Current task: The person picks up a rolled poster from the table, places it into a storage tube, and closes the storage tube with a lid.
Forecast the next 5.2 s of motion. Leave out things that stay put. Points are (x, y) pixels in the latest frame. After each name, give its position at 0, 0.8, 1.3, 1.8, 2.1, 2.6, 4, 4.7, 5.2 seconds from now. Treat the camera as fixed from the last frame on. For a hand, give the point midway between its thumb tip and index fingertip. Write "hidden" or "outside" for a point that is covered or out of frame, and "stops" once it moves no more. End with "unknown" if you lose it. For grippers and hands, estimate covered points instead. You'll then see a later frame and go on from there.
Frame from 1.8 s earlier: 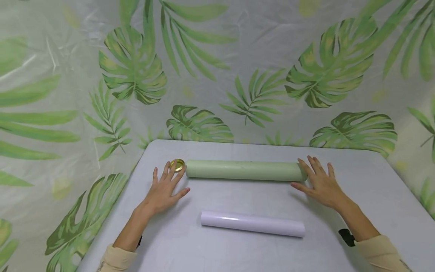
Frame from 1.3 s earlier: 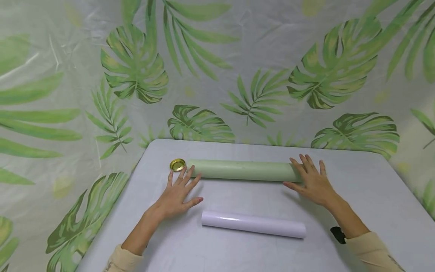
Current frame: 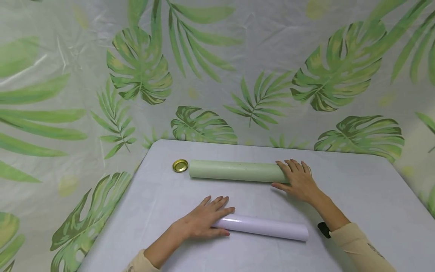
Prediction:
light green storage tube: (249, 172) (249, 169) (250, 169) (249, 169) (249, 168) (263, 161) (300, 166) (306, 170) (297, 172)
rolled white poster: (256, 225) (256, 227) (256, 226) (255, 225) (247, 220) (230, 204) (186, 177) (183, 167) (184, 170)
left hand: (235, 219) (234, 220) (234, 220) (233, 218) (228, 215) (214, 202) (169, 181) (164, 174) (166, 175)
right hand: (277, 172) (277, 170) (276, 170) (276, 170) (277, 169) (294, 165) (331, 175) (338, 179) (331, 179)

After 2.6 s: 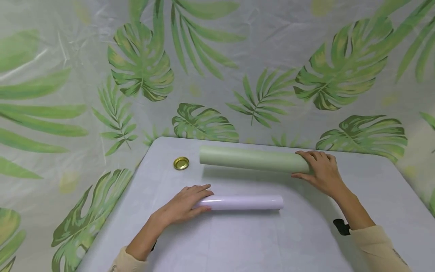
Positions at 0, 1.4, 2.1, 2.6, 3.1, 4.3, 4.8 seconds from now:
light green storage tube: (265, 160) (302, 166) (308, 169) (299, 171) (289, 175) (261, 180) (262, 178)
rolled white poster: (231, 202) (187, 175) (185, 165) (185, 168) (190, 173) (183, 181) (183, 181)
left hand: (215, 201) (170, 179) (165, 172) (167, 172) (173, 174) (190, 177) (190, 179)
right hand: (296, 165) (333, 174) (340, 179) (333, 179) (323, 180) (297, 180) (298, 178)

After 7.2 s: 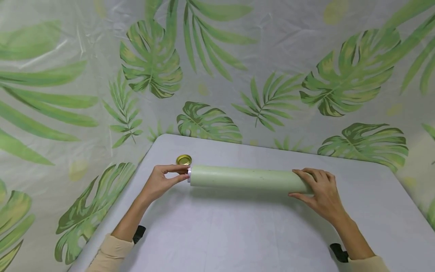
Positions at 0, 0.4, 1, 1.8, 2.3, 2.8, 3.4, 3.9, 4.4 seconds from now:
light green storage tube: (260, 180) (260, 180) (263, 180) (269, 178) (270, 178) (269, 177) (270, 175) (267, 176) (266, 176)
round gold lid: (184, 160) (184, 160) (184, 160) (184, 160) (184, 160) (183, 157) (189, 155) (194, 160) (195, 163)
left hand: (192, 173) (194, 174) (185, 168) (180, 159) (187, 160) (189, 157) (195, 155) (200, 159) (201, 161)

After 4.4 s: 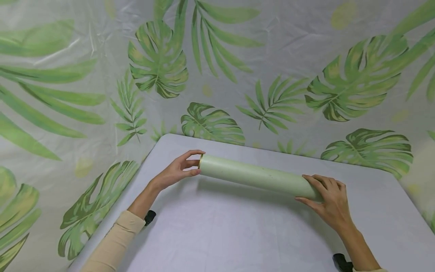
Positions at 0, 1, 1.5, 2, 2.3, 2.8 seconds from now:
light green storage tube: (270, 178) (270, 179) (267, 179) (268, 179) (264, 181) (258, 183)
round gold lid: (200, 163) (201, 166) (198, 168) (199, 166) (198, 169) (195, 172)
left hand: (205, 162) (207, 162) (205, 163) (206, 162) (205, 166) (206, 172)
right hand: (302, 187) (305, 187) (301, 188) (302, 187) (297, 187) (291, 188)

